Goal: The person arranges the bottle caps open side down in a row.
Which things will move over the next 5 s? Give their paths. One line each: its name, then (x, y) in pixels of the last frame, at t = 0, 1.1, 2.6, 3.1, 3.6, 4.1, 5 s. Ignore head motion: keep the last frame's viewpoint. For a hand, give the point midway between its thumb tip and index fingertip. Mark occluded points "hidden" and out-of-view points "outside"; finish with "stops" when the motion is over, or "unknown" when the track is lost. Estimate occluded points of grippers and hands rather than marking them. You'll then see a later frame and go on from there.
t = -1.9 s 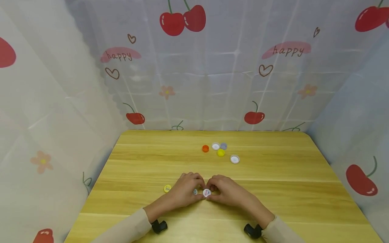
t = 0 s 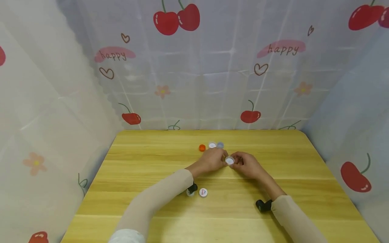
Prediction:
plain white bottle cap: (230, 161) (215, 177) (207, 174) (208, 177) (211, 175) (212, 182) (217, 192)
left hand: (229, 161) (215, 178) (204, 176) (207, 178) (211, 179) (212, 184) (217, 193)
right hand: (232, 162) (218, 179) (214, 177) (215, 177) (214, 177) (215, 184) (218, 194)

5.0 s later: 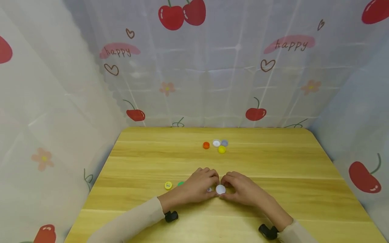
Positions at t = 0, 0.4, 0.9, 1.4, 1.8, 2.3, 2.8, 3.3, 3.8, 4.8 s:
orange bottle cap: (206, 145) (206, 145) (206, 145) (206, 145) (205, 146) (206, 146) (206, 159) (210, 173) stops
left hand: (221, 191) (220, 191) (208, 159) (205, 145) (206, 148) (207, 148) (208, 161) (212, 175) (210, 174) (209, 174)
right hand: (222, 192) (221, 192) (221, 165) (211, 146) (209, 147) (209, 148) (209, 161) (215, 175) stops

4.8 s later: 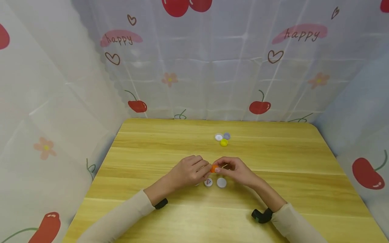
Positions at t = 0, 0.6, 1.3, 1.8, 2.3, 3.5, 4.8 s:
orange bottle cap: (213, 168) (217, 166) (227, 175) (235, 182) stops
plain yellow bottle cap: (224, 142) (224, 142) (224, 142) (224, 142) (224, 142) (223, 144) (222, 168)
left hand: (211, 168) (215, 168) (227, 176) (235, 184) (233, 184) (224, 145) (222, 169)
right hand: (216, 168) (219, 167) (230, 177) (237, 183) (236, 183) (226, 145) (225, 170)

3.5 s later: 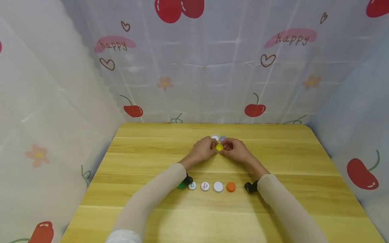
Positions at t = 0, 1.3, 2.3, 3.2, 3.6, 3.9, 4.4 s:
plain yellow bottle cap: (219, 147) (218, 171) (216, 171) (220, 171) (225, 175) (237, 182) (244, 188)
left hand: (220, 148) (218, 172) (214, 173) (219, 173) (224, 177) (236, 184) (245, 191)
right hand: (222, 148) (221, 173) (221, 171) (224, 173) (228, 177) (240, 184) (246, 190)

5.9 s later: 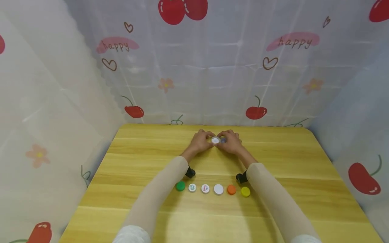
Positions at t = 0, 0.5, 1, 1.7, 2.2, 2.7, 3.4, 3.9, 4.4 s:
plain white bottle cap: (216, 140) (216, 143) (219, 170) (217, 174) (212, 166) (212, 165) (215, 168) (232, 181) (259, 187)
left hand: (217, 140) (218, 143) (218, 170) (213, 174) (209, 169) (209, 168) (214, 171) (231, 182) (259, 188)
right hand: (218, 141) (219, 144) (221, 171) (219, 175) (219, 170) (216, 167) (218, 170) (235, 183) (260, 190)

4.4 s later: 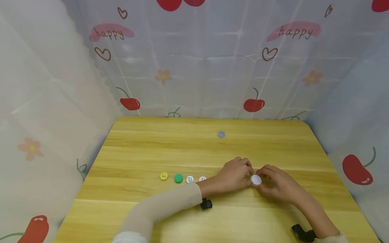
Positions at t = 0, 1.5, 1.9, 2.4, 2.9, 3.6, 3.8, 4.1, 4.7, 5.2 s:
translucent blue-grey bottle cap: (221, 134) (221, 134) (222, 135) (221, 139) (219, 163) (218, 166) (218, 166) (216, 163) (216, 166) (217, 166)
left hand: (255, 181) (222, 135) (222, 136) (220, 139) (218, 163) (215, 166) (214, 166) (212, 166) (215, 168) (218, 170)
right hand: (257, 182) (228, 137) (224, 135) (223, 140) (221, 164) (221, 167) stops

